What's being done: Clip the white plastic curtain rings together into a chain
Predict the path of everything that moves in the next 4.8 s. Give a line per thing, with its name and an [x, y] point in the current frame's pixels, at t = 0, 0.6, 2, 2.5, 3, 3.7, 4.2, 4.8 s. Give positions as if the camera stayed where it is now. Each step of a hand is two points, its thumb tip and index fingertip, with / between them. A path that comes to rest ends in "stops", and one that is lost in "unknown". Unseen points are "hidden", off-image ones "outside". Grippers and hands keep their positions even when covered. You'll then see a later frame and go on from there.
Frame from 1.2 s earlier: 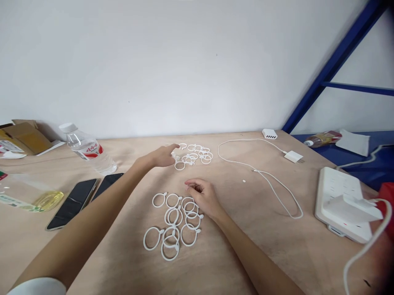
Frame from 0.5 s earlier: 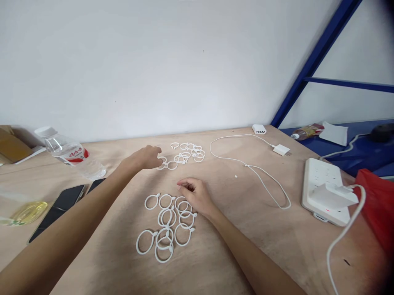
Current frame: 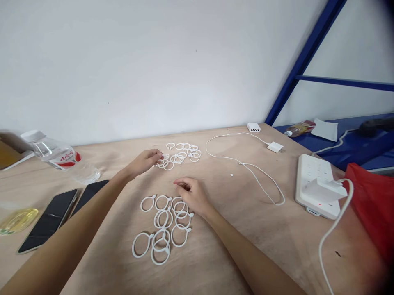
white plastic curtain ring: [161, 160] [175, 186] hidden hidden hidden hidden hidden hidden
white plastic curtain ring: [168, 166] [168, 166] [168, 173] [176, 186] [172, 191] [173, 187] [180, 183] [178, 186]
white plastic curtain ring: [161, 252] [161, 252] [161, 252] [161, 252] [161, 252] [154, 269] hidden hidden
white plastic curtain ring: [161, 240] [161, 240] [161, 240] [161, 240] [161, 240] [164, 249] [176, 222] [176, 223]
white plastic curtain ring: [142, 245] [142, 245] [142, 245] [142, 245] [142, 245] [145, 241] [163, 216] [160, 222]
left hand: [165, 153]/[164, 159] [182, 189]/[182, 176] [168, 179]/[170, 179] [176, 194]/[177, 191] [177, 195]/[178, 190] [162, 255]/[154, 197] [178, 215]/[172, 185] [146, 236]/[147, 214]
right hand: [177, 187]/[172, 184] [178, 179]/[174, 179] [179, 180]/[176, 177] [180, 177]/[176, 178] [175, 184]/[172, 187] [179, 180]/[176, 181] [186, 176]/[183, 177] [186, 180]/[182, 181]

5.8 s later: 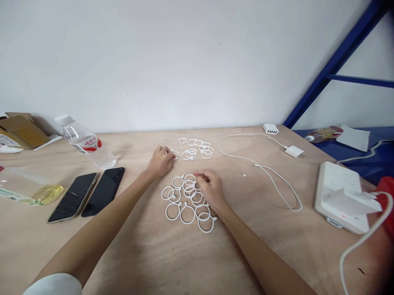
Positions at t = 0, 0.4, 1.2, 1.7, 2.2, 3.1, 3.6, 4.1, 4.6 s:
white plastic curtain ring: [172, 154] [198, 168] [190, 179] [189, 183] [189, 183] hidden hidden hidden hidden
white plastic curtain ring: [175, 155] [175, 155] [175, 155] [175, 155] [175, 155] [193, 174] [193, 179] [191, 171] [190, 173]
left hand: [173, 158]/[176, 158] [191, 173]/[195, 173] [195, 188]/[193, 185] [193, 189]/[195, 180] [194, 188]/[196, 182] [188, 171]/[190, 170] [205, 179]/[199, 169] [189, 166]/[193, 163] [197, 176]/[193, 166]
right hand: [198, 178]/[192, 176] [206, 166]/[198, 169] [195, 173]/[193, 171] [194, 176]/[190, 176] [195, 176]/[190, 177] [190, 179]/[189, 167] [199, 173]/[194, 168] [194, 175]/[191, 174] [201, 170]/[196, 166]

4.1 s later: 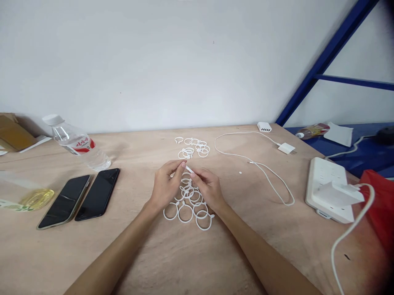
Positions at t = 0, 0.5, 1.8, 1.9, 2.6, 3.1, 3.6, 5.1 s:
white plastic curtain ring: hidden hidden hidden hidden [180, 154] [198, 173] [193, 181] hidden
white plastic curtain ring: hidden hidden hidden hidden hidden [175, 155] [175, 155] [187, 170]
left hand: [186, 164]/[190, 162] [195, 174]/[190, 165] [180, 163]/[180, 154] [181, 162]/[184, 155] [183, 152]/[181, 156] [198, 179]/[196, 174] [198, 181]/[193, 181] [192, 171]/[188, 169]
right hand: [192, 174]/[188, 173] [199, 169]/[193, 165] [188, 180]/[185, 181] [189, 180]/[186, 180] [193, 175]/[190, 175] [201, 165]/[195, 167] [197, 168]/[194, 173] [199, 166]/[194, 163]

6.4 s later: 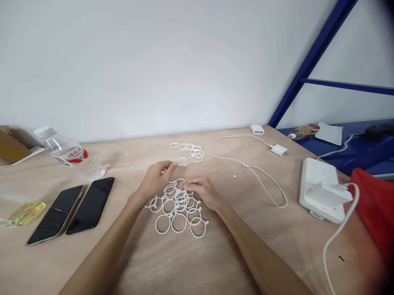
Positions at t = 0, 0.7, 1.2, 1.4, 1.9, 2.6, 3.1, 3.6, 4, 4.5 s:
white plastic curtain ring: [182, 161] [188, 173] [186, 178] [187, 178] [182, 181] hidden hidden hidden hidden hidden
white plastic curtain ring: hidden hidden hidden hidden [197, 158] [196, 156] [186, 172] [181, 180] [184, 182] [180, 184]
right hand: [184, 185]/[182, 190] [196, 169]/[194, 167] [196, 169]/[191, 171] [195, 170]/[190, 172] [189, 174]/[187, 181] [186, 180]/[183, 182] [199, 167]/[194, 168] [189, 175]/[188, 173] [189, 173]/[186, 174] [187, 178]/[184, 180]

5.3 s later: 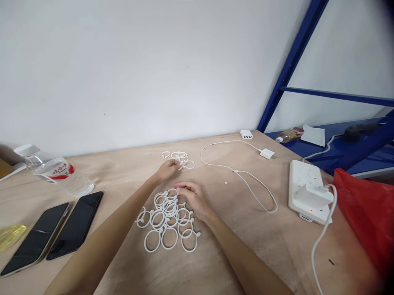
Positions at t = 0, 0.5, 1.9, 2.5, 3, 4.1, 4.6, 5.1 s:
white plastic curtain ring: [181, 164] [174, 167] [174, 194] hidden hidden hidden hidden hidden
white plastic curtain ring: [189, 165] [189, 165] [189, 165] [189, 165] [183, 179] [180, 187] stops
left hand: [180, 164]/[180, 168] [173, 163]/[173, 169] [181, 192]/[182, 193] [185, 169]/[185, 166] [174, 178]/[177, 177] [184, 190]/[183, 173] [184, 188]/[184, 176] [188, 189]/[183, 176]
right hand: [178, 188]/[174, 187] [182, 182]/[181, 175] [179, 184]/[179, 189] [179, 189]/[174, 189] [185, 183]/[186, 173] [185, 178]/[181, 181] [184, 180]/[181, 185] [184, 179]/[180, 186]

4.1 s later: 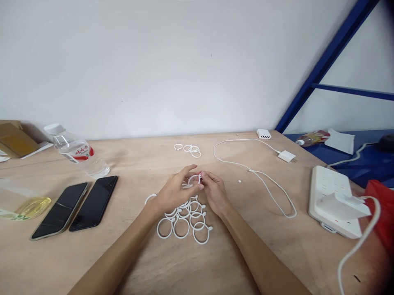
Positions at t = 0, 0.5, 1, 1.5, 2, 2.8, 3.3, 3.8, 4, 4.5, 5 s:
white plastic curtain ring: [196, 154] [196, 154] [196, 154] [196, 154] [198, 154] [196, 179] [191, 186] [191, 186] [187, 185] hidden hidden
left hand: [200, 184]/[199, 166] [200, 181]/[199, 170] [204, 183]/[198, 169] [199, 185]/[199, 171] [196, 160]/[197, 152] [190, 185]/[198, 181] [199, 190]/[193, 181] [197, 188]/[197, 184] [193, 180]/[192, 174] [193, 153]/[192, 151] unknown
right hand: [201, 172]/[196, 174] [200, 173]/[196, 178] [200, 172]/[195, 179] [198, 175]/[196, 182] [186, 186]/[182, 188] [202, 171]/[197, 170] [195, 175]/[193, 177] [196, 175]/[195, 180] [192, 177]/[189, 181] [188, 186]/[183, 182] [192, 181]/[188, 177]

